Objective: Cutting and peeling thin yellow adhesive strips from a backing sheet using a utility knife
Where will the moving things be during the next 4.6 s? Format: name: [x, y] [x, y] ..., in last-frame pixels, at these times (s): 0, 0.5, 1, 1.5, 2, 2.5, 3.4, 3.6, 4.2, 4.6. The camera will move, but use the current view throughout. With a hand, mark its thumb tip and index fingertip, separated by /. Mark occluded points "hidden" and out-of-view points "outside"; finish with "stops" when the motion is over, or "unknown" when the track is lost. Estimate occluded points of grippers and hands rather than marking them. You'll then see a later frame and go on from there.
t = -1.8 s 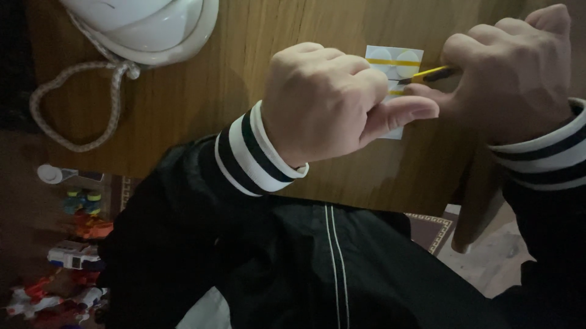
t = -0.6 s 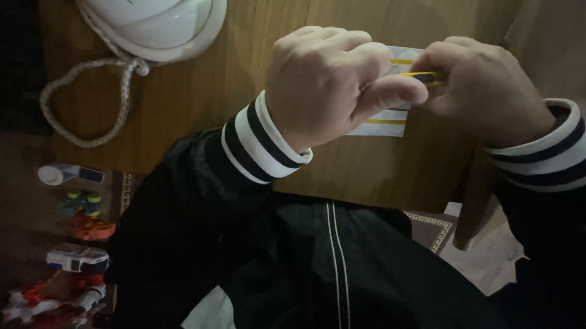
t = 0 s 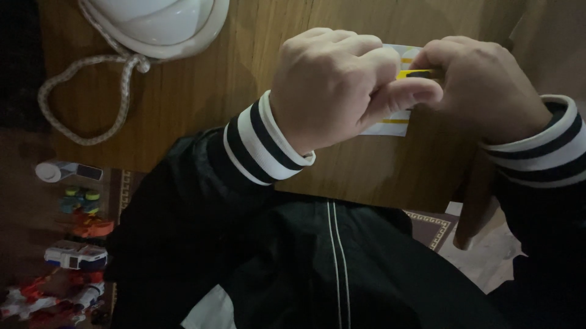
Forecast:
yellow utility knife: [418, 74] [416, 77] [418, 80] [420, 84] [423, 87] [428, 84] [427, 124] [427, 133] [483, 132] [431, 157]
left hand: [434, 98]/[369, 91] [438, 103]/[369, 91] [440, 102]/[374, 89] [438, 100]/[370, 90] [436, 99]/[368, 93] [437, 102]/[368, 94] [432, 109]/[376, 94] [430, 97]/[373, 90] [422, 54]/[356, 73] [411, 30]/[348, 57]
right hand: [403, 94]/[416, 75] [402, 96]/[419, 81] [406, 75]/[429, 85] [410, 83]/[415, 80] [415, 90]/[416, 75] [416, 87]/[424, 84] [424, 88]/[438, 102] [430, 86]/[438, 99] [459, 111]/[460, 98] [445, 124]/[421, 114]

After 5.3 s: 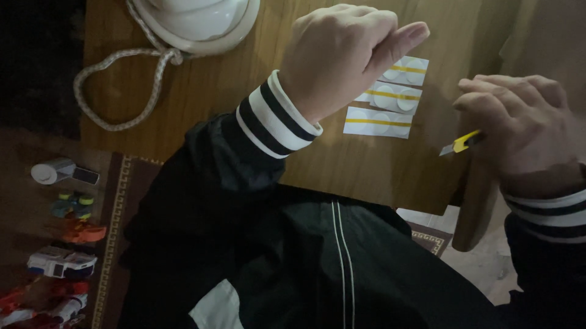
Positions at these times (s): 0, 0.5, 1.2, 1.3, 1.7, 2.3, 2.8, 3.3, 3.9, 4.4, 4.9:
yellow utility knife: [463, 143] [474, 96] [460, 124] [439, 138] [418, 147] [402, 145] [511, 162] [429, 176] [451, 168] [446, 170] [444, 173]
left hand: [421, 32]/[362, 54] [420, 41]/[370, 52] [415, 33]/[368, 48] [417, 50]/[389, 54] [380, 93]/[406, 91] [382, 81]/[402, 84] [369, 65]/[399, 58] [395, 27]/[398, 25] [400, 8]/[389, 19] [405, 8]/[382, 13] [407, 9]/[375, 10]
right hand: [473, 106]/[458, 107] [480, 94]/[464, 69] [455, 114]/[443, 94] [453, 127]/[426, 107] [418, 128]/[411, 116] [414, 113]/[402, 108] [480, 164]/[511, 153] [423, 194]/[431, 170] [439, 181]/[439, 167] [436, 183]/[432, 169] [436, 186]/[430, 174]

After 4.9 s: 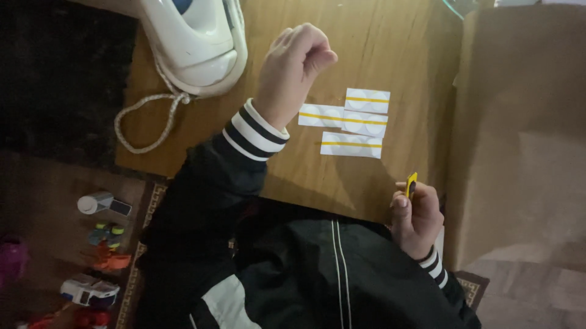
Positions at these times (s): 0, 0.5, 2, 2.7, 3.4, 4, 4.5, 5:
yellow utility knife: [411, 186] [411, 187] outside outside hidden hidden hidden hidden
left hand: [339, 53]/[320, 55] [335, 61]/[313, 64] [325, 66]/[297, 91] [333, 78]/[314, 105] [322, 60]/[296, 87] [311, 52]/[299, 77] [308, 55]/[298, 79] [306, 57]/[301, 78]
right hand: [403, 197]/[401, 188] [404, 198]/[401, 188] [458, 20]/[475, 15] outside [381, 4]/[388, 1] [325, 116]/[327, 104] [311, 112]/[307, 95] [311, 112]/[306, 97]

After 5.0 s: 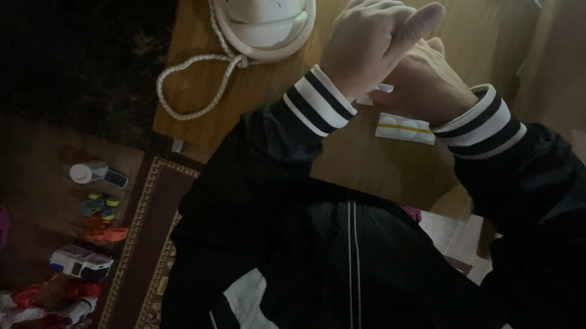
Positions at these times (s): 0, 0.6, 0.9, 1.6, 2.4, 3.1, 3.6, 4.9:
left hand: [433, 20]/[395, 47] [433, 22]/[400, 47] [440, 17]/[395, 43] [352, 96]/[351, 109] [356, 89]/[356, 103] [361, 88]/[358, 104] [365, 98]/[368, 97] [353, 94]/[371, 89]
right hand: [373, 89]/[369, 72] [371, 91]/[367, 68] [385, 77]/[406, 76] [399, 79]/[385, 93] [392, 83]/[380, 94] [381, 90]/[383, 92] [372, 97]/[383, 95] [371, 100]/[386, 93]

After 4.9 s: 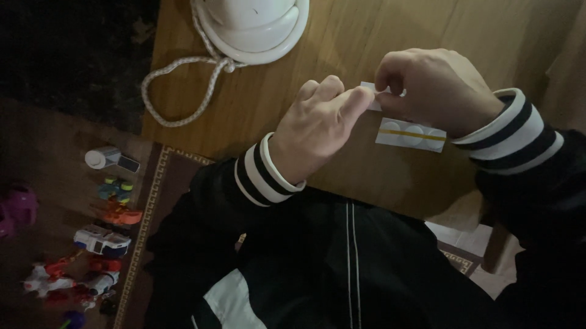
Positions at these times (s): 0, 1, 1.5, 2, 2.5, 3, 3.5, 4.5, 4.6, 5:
left hand: [348, 97]/[367, 92] [346, 96]/[364, 101] [353, 95]/[361, 102] [354, 89]/[358, 95] [353, 92]/[361, 88] [358, 83]/[356, 92] [351, 76]/[358, 84] [345, 75]/[361, 79] [347, 73]/[364, 79] [341, 74]/[361, 77]
right hand: [370, 101]/[388, 93] [380, 95]/[387, 95] [370, 97]/[386, 95] [416, 82]/[413, 92] [387, 82]/[384, 91] [368, 92]/[401, 102] [360, 91]/[391, 102] [376, 78]/[390, 97] [379, 81]/[392, 93] [378, 79]/[386, 88]

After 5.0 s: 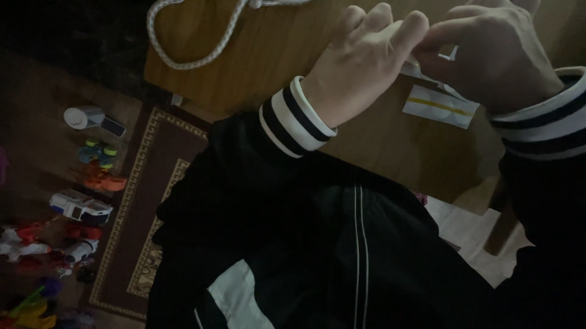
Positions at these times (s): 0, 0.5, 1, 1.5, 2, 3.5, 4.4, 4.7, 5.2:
left hand: [381, 35]/[412, 36] [380, 66]/[379, 77] [381, 64]/[378, 79] [373, 63]/[371, 81] [371, 66]/[373, 80] [369, 72]/[383, 80] [428, 94]/[367, 91] [513, 150]/[444, 112] outside/[546, 6]
right hand: [417, 47]/[424, 58] [427, 54]/[424, 61] [427, 50]/[427, 67] [431, 48]/[427, 62] [428, 49]/[423, 58] [410, 55]/[428, 62] [488, 239]/[482, 231] [453, 222]/[461, 232] [483, 201]/[469, 218]

